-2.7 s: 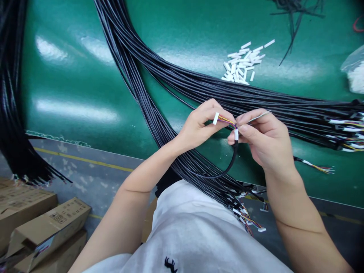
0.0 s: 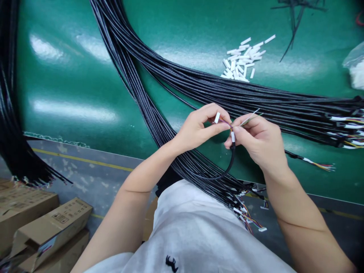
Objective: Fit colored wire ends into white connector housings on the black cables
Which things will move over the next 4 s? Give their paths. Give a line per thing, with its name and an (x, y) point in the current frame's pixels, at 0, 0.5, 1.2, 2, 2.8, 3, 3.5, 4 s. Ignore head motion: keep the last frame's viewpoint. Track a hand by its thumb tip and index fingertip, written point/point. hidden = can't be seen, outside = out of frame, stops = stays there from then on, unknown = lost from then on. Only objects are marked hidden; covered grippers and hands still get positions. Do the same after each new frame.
black cable with white connector: (233, 149) (233, 152) (234, 150) (237, 152) (234, 157) (236, 160) (231, 162) (232, 163)
left hand: (235, 131)/(229, 126) (235, 138)/(235, 129) (233, 121)/(229, 122) (230, 116)/(230, 111) (234, 124)/(232, 126) (233, 124)/(234, 119) (231, 122)/(234, 115) (234, 128)/(232, 118)
right hand: (226, 128)/(232, 128) (226, 132)/(230, 133) (236, 130)/(235, 132) (233, 136)/(234, 136) (231, 129)/(233, 130) (233, 128)/(233, 131) (235, 127)/(232, 131) (236, 126)/(233, 129)

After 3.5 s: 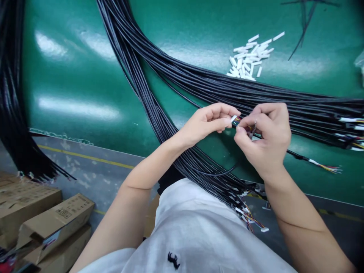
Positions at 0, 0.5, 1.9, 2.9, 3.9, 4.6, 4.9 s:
black cable with white connector: (237, 162) (238, 163) (246, 144) (241, 162) (238, 165) (246, 146) (241, 156)
left hand: (238, 121)/(241, 115) (241, 127)/(239, 118) (236, 112)/(234, 115) (246, 125)/(239, 119) (243, 132)/(234, 121) (236, 116)/(233, 108) (244, 126)/(242, 124)
right hand: (241, 127)/(239, 130) (242, 125)/(239, 128) (260, 106)/(255, 116) (243, 126)/(242, 128) (238, 129)/(238, 130) (253, 118)/(247, 123) (236, 130)/(234, 137)

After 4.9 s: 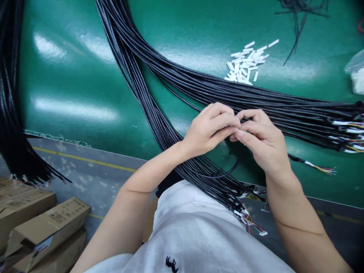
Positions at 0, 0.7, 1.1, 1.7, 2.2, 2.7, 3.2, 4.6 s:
black cable with white connector: (238, 158) (237, 166) (235, 167) (236, 167) (237, 169) (252, 181) (257, 220) (257, 220)
black cable with colored wire ends: (295, 159) (295, 159) (295, 159) (295, 159) (295, 159) (295, 159) (269, 150) (239, 147)
left hand: (240, 129)/(239, 127) (237, 125)/(237, 118) (238, 125)/(235, 117) (238, 127)/(232, 118) (240, 136)/(229, 123) (240, 153)/(238, 142) (227, 129)/(227, 129) (229, 176)/(228, 178)
right hand: (233, 133)/(231, 140) (239, 129)/(239, 132) (238, 129)/(238, 132) (238, 129)/(235, 133) (236, 131)/(235, 134) (253, 160)/(255, 162) (303, 212)/(299, 210) (255, 136)/(243, 141)

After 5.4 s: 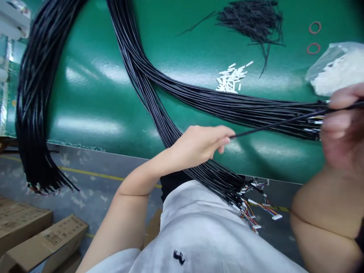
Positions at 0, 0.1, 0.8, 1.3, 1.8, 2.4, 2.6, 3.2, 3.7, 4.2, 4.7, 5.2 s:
black cable with colored wire ends: (279, 124) (260, 138) (225, 149) (225, 144) (227, 149) (226, 145) (228, 142) (227, 142) (233, 148) (232, 152) stops
left hand: (224, 142)/(229, 144) (219, 159)/(221, 165) (226, 111)/(217, 121) (225, 112)/(217, 122) (223, 110)/(219, 115) (223, 120)/(215, 125) (217, 93)/(214, 98) (211, 81)/(214, 80) (224, 112)/(221, 114) (226, 115)/(226, 115) (225, 116)/(217, 119) (228, 117)/(224, 120)

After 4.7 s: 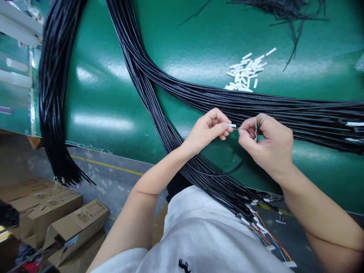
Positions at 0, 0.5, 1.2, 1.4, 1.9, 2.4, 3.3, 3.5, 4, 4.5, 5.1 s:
black cable with colored wire ends: (242, 162) (242, 161) (241, 161) (241, 161) (244, 150) stops
white connector housing: (232, 126) (233, 128) (234, 128) (234, 130) (228, 125) (226, 124) (225, 123) stops
left hand: (236, 123)/(226, 124) (239, 126)/(234, 126) (242, 130)/(233, 128) (244, 134)/(232, 130) (235, 124)/(234, 123) (230, 123)/(232, 122) (229, 122)/(230, 122) (228, 121)/(229, 120) stops
right hand: (244, 131)/(246, 138) (247, 130)/(246, 135) (245, 130)/(243, 136) (243, 131)/(243, 137) (247, 119)/(247, 120) (251, 116)/(249, 117) (247, 123)/(250, 120) (247, 122)/(251, 120) (241, 124)/(246, 125) (244, 122)/(250, 124) (246, 120)/(251, 122)

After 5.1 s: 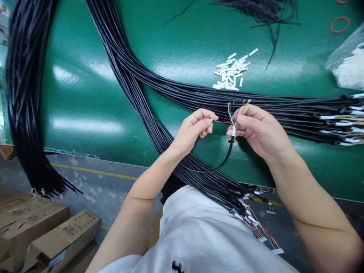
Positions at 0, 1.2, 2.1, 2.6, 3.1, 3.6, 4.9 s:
black cable with colored wire ends: (231, 145) (232, 146) (232, 150) (233, 155) (231, 155) (228, 157) (234, 147)
white connector housing: (212, 121) (213, 122) (216, 123) (220, 123) (222, 124) (220, 128) (217, 123)
left hand: (215, 120)/(216, 120) (218, 119)/(215, 123) (223, 119)/(219, 124) (228, 121)/(221, 123) (229, 123)/(220, 127) (227, 126)/(221, 126) (222, 121)/(222, 122)
right hand: (233, 117)/(238, 119) (232, 121)/(239, 120) (226, 124)/(235, 121) (223, 132)/(232, 126) (224, 127)/(228, 129) (226, 130)/(230, 135) (235, 114)/(236, 119)

